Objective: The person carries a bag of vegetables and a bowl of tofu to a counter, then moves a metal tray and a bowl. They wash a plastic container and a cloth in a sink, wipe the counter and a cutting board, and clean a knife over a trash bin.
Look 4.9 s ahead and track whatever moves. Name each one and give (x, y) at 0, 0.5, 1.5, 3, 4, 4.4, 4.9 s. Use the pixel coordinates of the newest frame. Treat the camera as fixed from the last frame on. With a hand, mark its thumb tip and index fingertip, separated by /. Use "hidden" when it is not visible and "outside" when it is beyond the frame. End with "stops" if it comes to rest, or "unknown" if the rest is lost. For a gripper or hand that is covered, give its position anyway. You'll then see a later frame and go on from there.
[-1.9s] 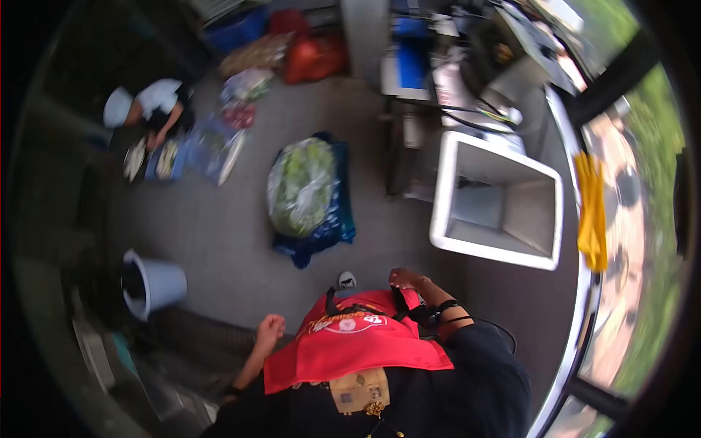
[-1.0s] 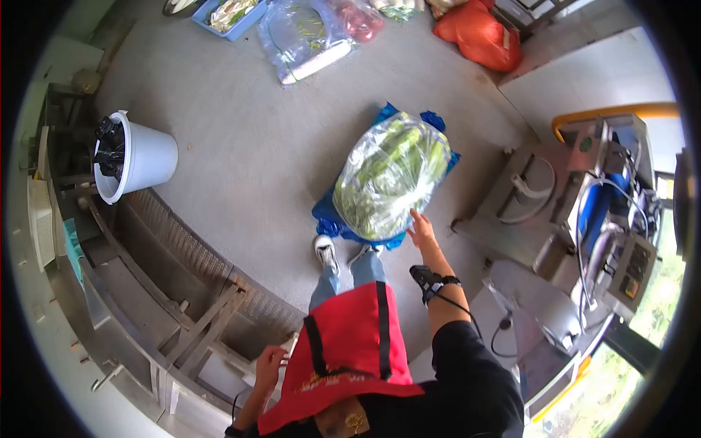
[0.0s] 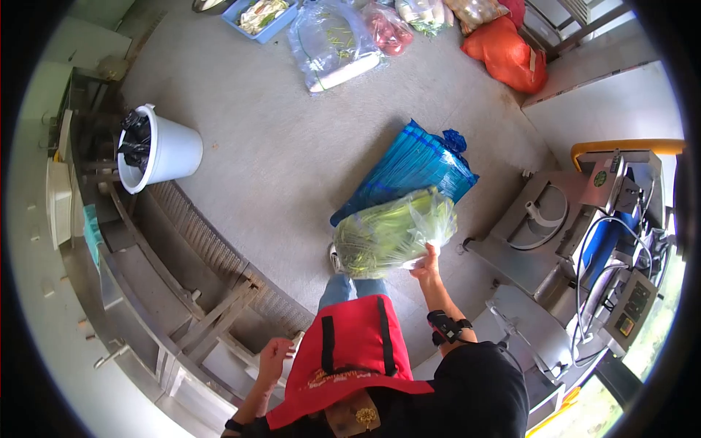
clear bag of green vegetables: (394, 232) (398, 260) (206, 61) (131, 1) outside outside outside
left hand: (286, 344)/(289, 344) (269, 308)/(274, 308) (140, 101)/(146, 101) (105, 91)/(103, 94) (112, 23)/(113, 23) outside (112, 6)/(114, 5)
right hand: (426, 242)/(415, 241) (430, 275)/(417, 276) (232, 18)/(239, 27) outside outside outside outside

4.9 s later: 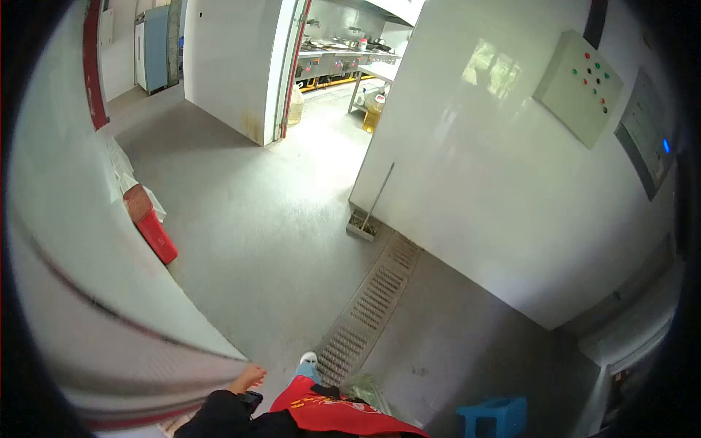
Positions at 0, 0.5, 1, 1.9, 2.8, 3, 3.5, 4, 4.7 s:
clear bag of green vegetables: (365, 393) (358, 269) (336, 190) (328, 100) (359, 74) (364, 78) (396, 67) (422, 61) (428, 75)
left hand: (263, 371)/(265, 375) (269, 279)/(270, 282) (206, 265)/(204, 266) (238, 130)/(237, 132) (354, 89)/(351, 94) (363, 90)/(357, 97) (380, 84)/(378, 91) (411, 76)/(412, 79) (384, 62)/(383, 64)
right hand: (393, 375)/(384, 377) (382, 282)/(375, 288) (356, 189)/(350, 197) (343, 112)/(338, 117) (373, 94)/(369, 97) (383, 91)/(379, 95) (399, 64)/(400, 66) (422, 52)/(422, 54) (444, 86)/(443, 87)

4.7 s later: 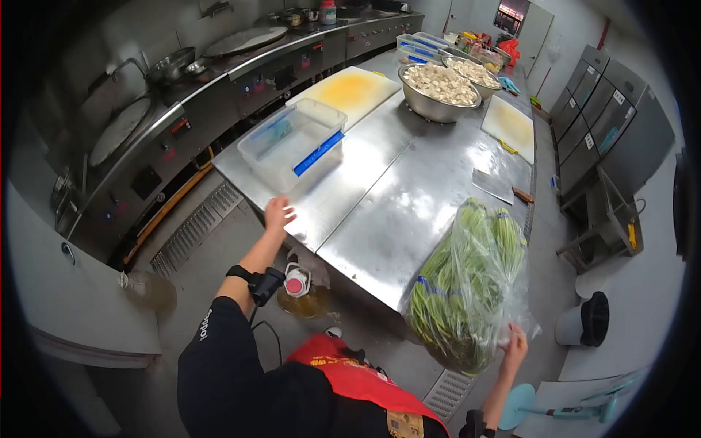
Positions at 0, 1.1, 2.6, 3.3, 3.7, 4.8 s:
clear bag of green vegetables: (469, 285) (510, 292) stops
clear plastic container with blue clips: (292, 146) (315, 94) (312, 61) stops
steel bowl of tofu cubes: (438, 91) (438, 91) (438, 91) (438, 91) (434, 83) (354, 133)
left hand: (284, 198)/(284, 200) (285, 128)/(283, 132) (306, 246)/(285, 211) (284, 247)/(266, 213) (279, 253)/(256, 219) (280, 232)/(271, 199)
right hand: (514, 335)/(512, 327) (454, 414)/(446, 419) (459, 124)/(455, 124) (459, 118)/(454, 115) (440, 102)/(438, 101) (354, 203)/(363, 193)

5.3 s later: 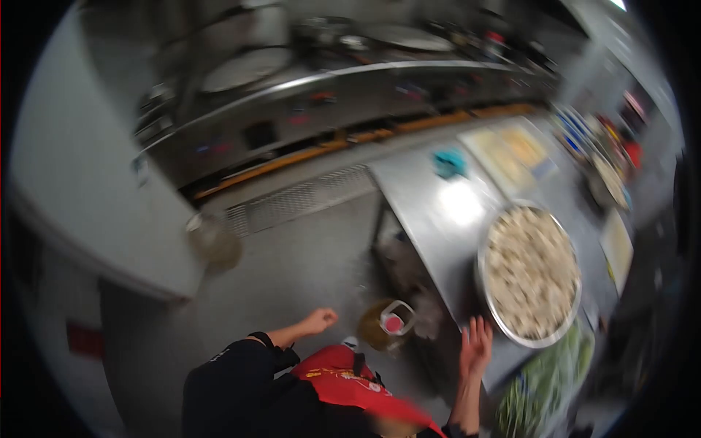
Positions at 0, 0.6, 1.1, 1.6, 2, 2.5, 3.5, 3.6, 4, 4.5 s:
rectangular metal tray: hidden (176, 111) (176, 111) (176, 111) (176, 111) (179, 119) (163, 94) (164, 88) (180, 77) (186, 70)
left hand: (335, 323)/(337, 318) (278, 327)/(281, 333) (222, 238)/(228, 245) (197, 143)/(201, 145) (179, 133)/(179, 142) (180, 137)/(181, 147) (148, 135)/(146, 137) (148, 125)/(145, 127) (167, 96)/(166, 98) (166, 86)/(169, 93)
right hand: (484, 338)/(487, 324) (404, 303)/(401, 302) (362, 223)/(360, 223) (337, 151)/(336, 153) (337, 133)/(337, 136) (354, 119)/(353, 121) (364, 135)/(364, 138) (363, 138)/(362, 141) (374, 168)/(374, 171) (377, 175)/(375, 179)

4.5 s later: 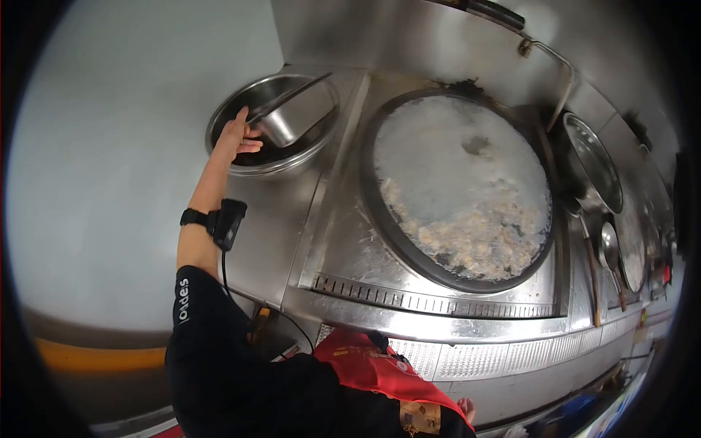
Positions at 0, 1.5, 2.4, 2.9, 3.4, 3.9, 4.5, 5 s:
rectangular metal tray: (291, 112) (513, 184) stops
left hand: (241, 116)/(244, 131) (362, 266)/(359, 270) (512, 380)/(506, 380) outside outside outside outside outside
right hand: (471, 400)/(467, 399) (439, 412)/(436, 412) outside outside outside unknown

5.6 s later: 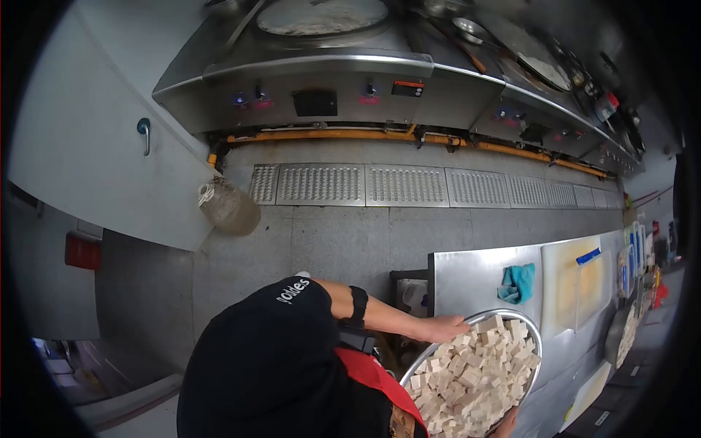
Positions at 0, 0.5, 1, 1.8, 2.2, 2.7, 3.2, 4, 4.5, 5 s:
steel bowl of tofu cubes: (473, 378) (434, 288) (306, 115) (217, 63) (205, 46) (227, 34) (226, 5) hidden hidden hidden
left hand: (470, 326)/(457, 332) (375, 234)/(375, 249) (242, 122)/(251, 130) (178, 118)/(187, 116) (175, 95)/(183, 96) (191, 59)/(200, 59) (220, 154)/(220, 159) (265, 270)/(260, 265) (239, 350)/(236, 342) (230, 386)/(230, 381)
right hand: (516, 405)/(506, 403) (533, 307)/(524, 311) (385, 71)/(390, 81) (265, 29)/(274, 36) (319, 22)/(318, 26) (316, 136)/(309, 141) (253, 267)/(251, 263) (209, 334)/(213, 330) (174, 310)/(178, 308) (165, 307)/(167, 305)

